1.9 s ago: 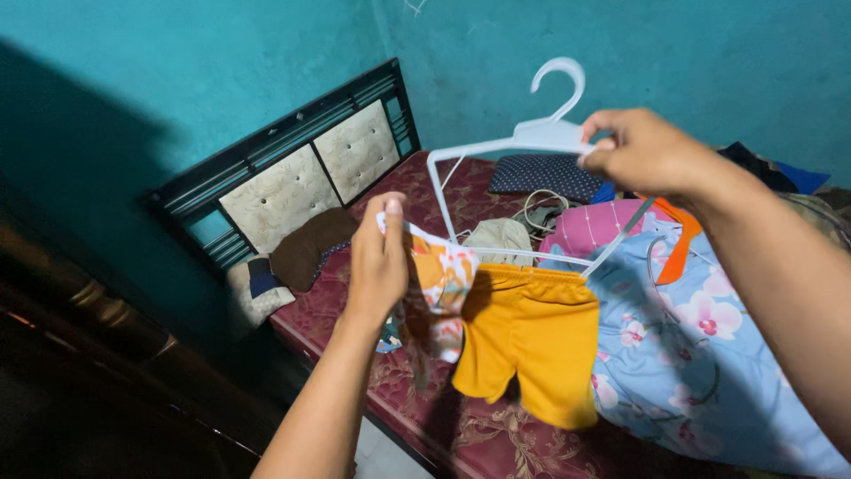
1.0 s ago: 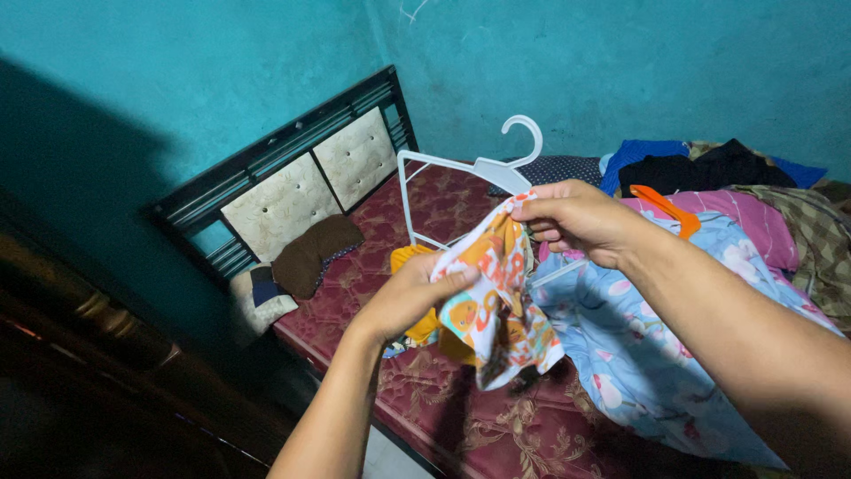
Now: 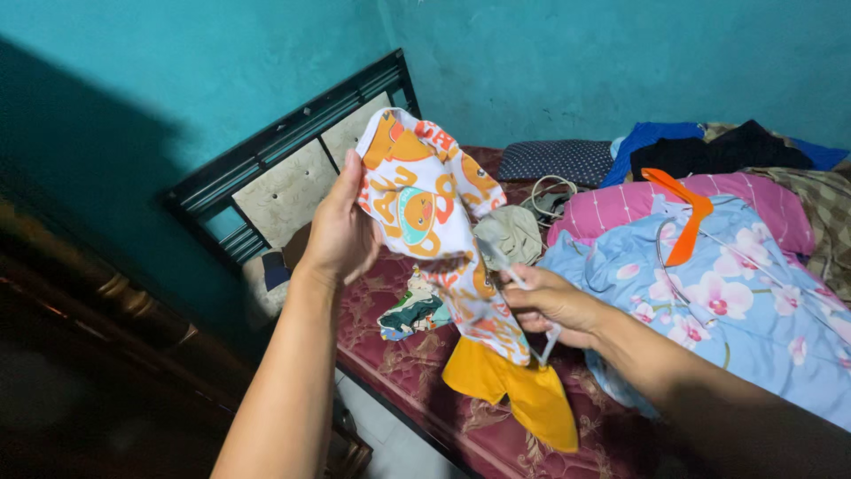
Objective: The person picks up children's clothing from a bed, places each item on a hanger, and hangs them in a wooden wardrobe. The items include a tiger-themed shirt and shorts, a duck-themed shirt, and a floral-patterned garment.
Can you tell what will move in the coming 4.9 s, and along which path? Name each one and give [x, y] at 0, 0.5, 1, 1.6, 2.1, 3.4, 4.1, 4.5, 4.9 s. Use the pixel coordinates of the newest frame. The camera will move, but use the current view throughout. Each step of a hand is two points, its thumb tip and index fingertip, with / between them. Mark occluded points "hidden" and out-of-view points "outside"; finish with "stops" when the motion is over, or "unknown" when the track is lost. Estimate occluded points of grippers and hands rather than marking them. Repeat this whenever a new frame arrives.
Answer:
duck-print shirt: [432, 220] [436, 258] [487, 254] [488, 223] [502, 253] [490, 285] [441, 224] [459, 241] [472, 238]
white plastic hanger: [512, 273] [535, 211] [557, 114] [576, 54] [563, 68] [517, 141] [507, 243] [530, 232] [537, 240]
yellow shorts: [516, 386] [501, 358] hidden hidden [635, 264] [596, 316] [618, 383] [634, 411] [539, 390]
left hand: [350, 154]/[405, 150] [308, 175]/[331, 193] [306, 217]/[348, 210] [332, 214]/[387, 178] [385, 206]/[421, 210] [430, 258]/[468, 242] [447, 199]/[462, 195] [472, 237]/[444, 233] [489, 214]/[453, 226]
right hand: [501, 298]/[499, 287] [546, 257]/[548, 251] [561, 158]/[566, 158] [575, 104]/[590, 101] [564, 116]/[582, 109] [529, 166]/[539, 180] [532, 240]/[553, 257] [532, 232]/[552, 244] [526, 210]/[504, 213]

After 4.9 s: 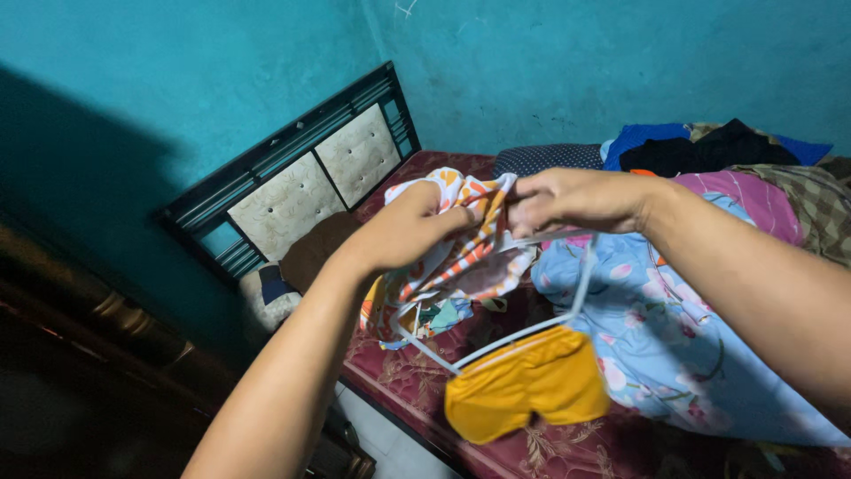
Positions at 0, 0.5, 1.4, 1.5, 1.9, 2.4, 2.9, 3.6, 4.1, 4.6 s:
duck-print shirt: [459, 239] [469, 227] [461, 246] [457, 259] [452, 285] [475, 320] [481, 306] [468, 313] [492, 313] [504, 323]
white plastic hanger: [521, 239] [499, 320] [453, 329] [461, 329] [471, 342] [498, 371] [487, 378] [530, 287] [541, 376] [557, 359]
yellow shorts: [528, 386] [501, 360] [495, 378] [488, 380] [505, 435] [511, 397] [535, 423] [556, 436] [582, 414] [586, 408]
left hand: [474, 215]/[440, 228] [437, 190]/[447, 201] [428, 200]/[442, 207] [424, 208]/[437, 213] [427, 245]/[430, 244] [471, 281]/[483, 275] [461, 272]/[466, 275] [440, 257]/[448, 252] [443, 271]/[451, 280] [461, 270]/[472, 277]
right hand: [510, 211]/[489, 214] [540, 175]/[550, 181] [457, 287]/[448, 282] [466, 282]/[455, 271] [486, 279]/[477, 277] [490, 294]/[482, 291] [509, 295]/[499, 284] [515, 312]/[499, 309] [549, 276]/[540, 289] [569, 280]/[573, 291]

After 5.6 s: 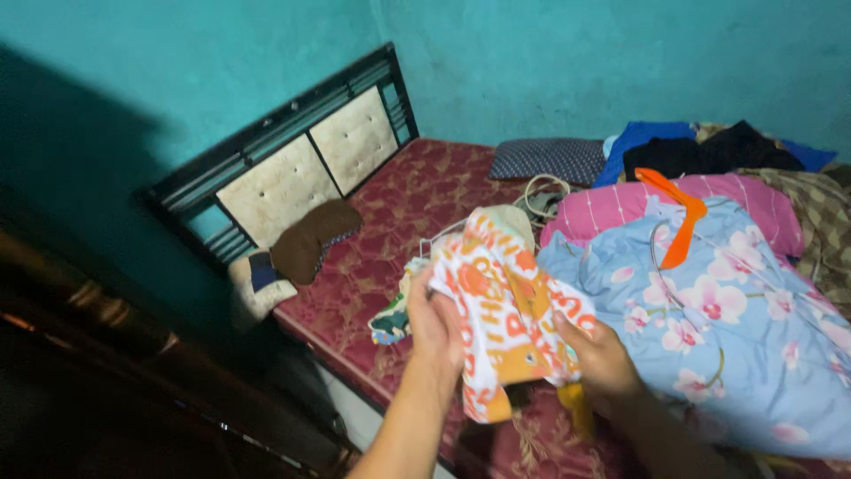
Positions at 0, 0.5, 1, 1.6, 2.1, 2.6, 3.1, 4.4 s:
duck-print shirt: [505, 313] [510, 342] [506, 328] [546, 335] [524, 336] [459, 311] [452, 327] [495, 311]
white plastic hanger: hidden hidden hidden [459, 323] [443, 284] [432, 246] [426, 255] [466, 219]
yellow shorts: [574, 403] [563, 415] [581, 376] [581, 434] [550, 449] [477, 407] [496, 418] [507, 391]
left hand: [432, 267]/[465, 253] [448, 263]/[489, 260] [478, 260]/[525, 282] [457, 292]/[515, 280] [396, 265]/[470, 242] [421, 216]/[428, 219] [402, 203]/[433, 217] [465, 227]/[455, 223]
right hand: [557, 322]/[540, 322] [576, 331]/[562, 331] [603, 287]/[576, 288] [602, 241]/[590, 241] [595, 278]/[595, 287] [468, 376]/[471, 371] [506, 381]/[511, 383] [498, 230]/[504, 235]

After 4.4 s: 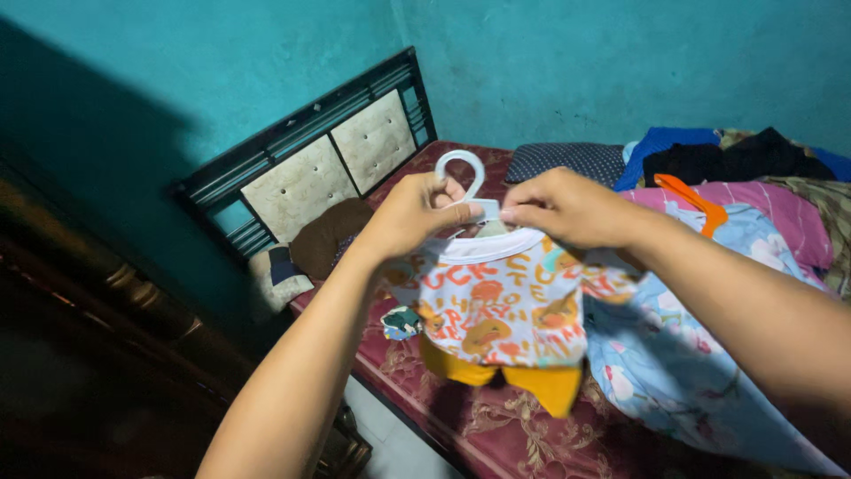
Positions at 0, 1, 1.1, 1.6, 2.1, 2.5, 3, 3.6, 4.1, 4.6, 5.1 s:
duck-print shirt: [503, 299] [500, 242] [501, 243] [542, 193] [528, 201] [484, 212] [519, 220] [470, 269] [473, 305] [395, 355] [329, 438]
white plastic hanger: [476, 209] [507, 124] [505, 125] [544, 46] [549, 52] [541, 83] [524, 91] [462, 171] [428, 210] [325, 278] [202, 372]
yellow shorts: [512, 378] [492, 348] [485, 344] [543, 331] [516, 356] [483, 316] [520, 352] [442, 363] [505, 401] [419, 466] outside
left hand: [474, 215]/[465, 212] [406, 158]/[393, 185] [405, 164]/[391, 178] [449, 267]/[455, 265] [405, 248]/[458, 252] [404, 259]/[429, 249] [432, 301]/[426, 292] [373, 217]/[373, 212] [375, 246]/[336, 215] [297, 303]/[302, 318] [165, 414]/[174, 427]
right hand: [507, 220]/[514, 226] [522, 118]/[536, 146] [524, 118]/[539, 146] [563, 34]/[575, 67] [572, 43]/[580, 76] [560, 71]/[565, 100] [543, 80]/[548, 106] [484, 163]/[481, 179] [444, 201]/[459, 218] [438, 247]/[443, 257] [353, 267]/[377, 254]

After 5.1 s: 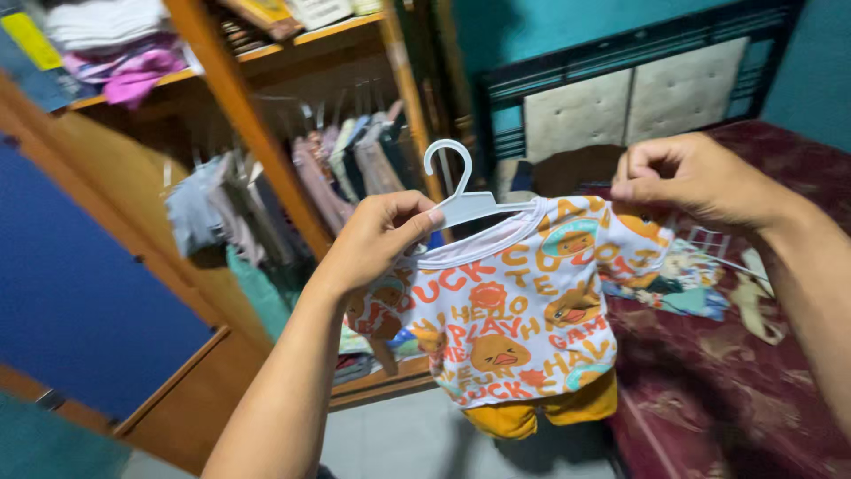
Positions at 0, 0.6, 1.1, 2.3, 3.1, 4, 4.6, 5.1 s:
duck-print shirt: [512, 309] [297, 335] [237, 277] [267, 185] [290, 195] [305, 205] [292, 179] [304, 187]
white plastic hanger: [465, 206] [245, 235] [205, 213] [228, 92] [247, 104] [310, 128] [293, 96] [307, 95]
yellow shorts: [545, 410] [315, 426] [263, 337] [231, 298] [240, 281] [247, 285] [259, 268] [282, 292]
left hand: [437, 217]/[433, 231] [258, 252]/[264, 272] [199, 236]/[222, 238] [232, 226]/[261, 242] [280, 238]/[296, 243] [245, 236]/[258, 235] [243, 228]/[278, 214] [264, 241]/[298, 232]
right hand: [607, 195]/[637, 196] [274, 262]/[284, 249] [243, 207]/[234, 179] [266, 113]/[276, 121] [278, 122]/[288, 128] [332, 150]/[336, 157] [318, 120]/[325, 125] [334, 118]/[338, 128]

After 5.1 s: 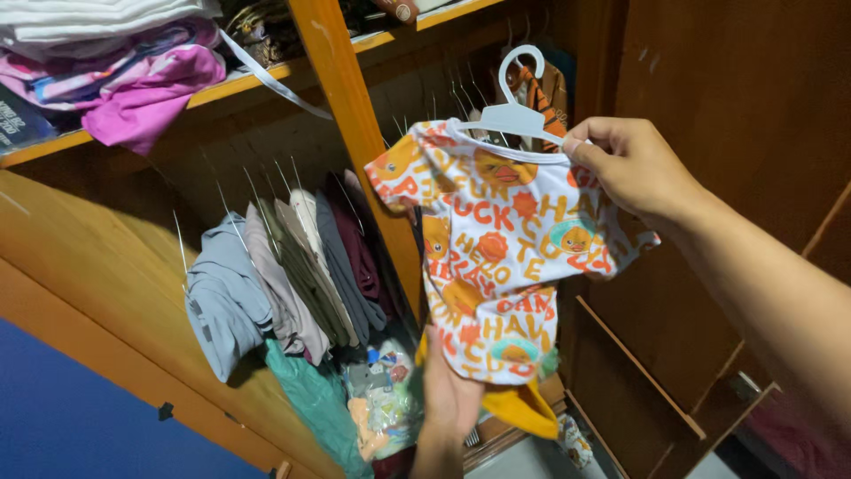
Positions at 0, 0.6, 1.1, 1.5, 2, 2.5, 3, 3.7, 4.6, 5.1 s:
duck-print shirt: [495, 246] [491, 236] [529, 296] [493, 290] [527, 288] [521, 284] [572, 279] [611, 265] [546, 170] [536, 155]
white plastic hanger: [512, 120] [503, 102] [490, 196] [500, 214] [517, 167] [512, 195] [596, 192] [617, 167] [511, 73] [506, 68]
yellow shorts: [516, 406] [428, 336] [451, 355] [471, 371] [535, 411] [495, 363] [588, 378] [601, 351] [531, 244] [516, 240]
left hand: [429, 330]/[454, 305] [527, 383]/[534, 378] [519, 212]/[518, 224] [470, 240]/[478, 244] [438, 202]/[433, 204] [448, 206]/[443, 199] [492, 205]/[489, 214] [480, 176]/[474, 171] [514, 97]/[499, 103] [501, 88]/[503, 100]
right hand: [570, 147]/[567, 161] [564, 131]/[560, 149] [530, 240]/[538, 231] [550, 203]/[555, 147] [572, 190]/[577, 210] [569, 214]/[594, 227] [645, 216]/[632, 219] [622, 169]/[623, 174] [516, 81]/[523, 81] [507, 72]/[521, 77]

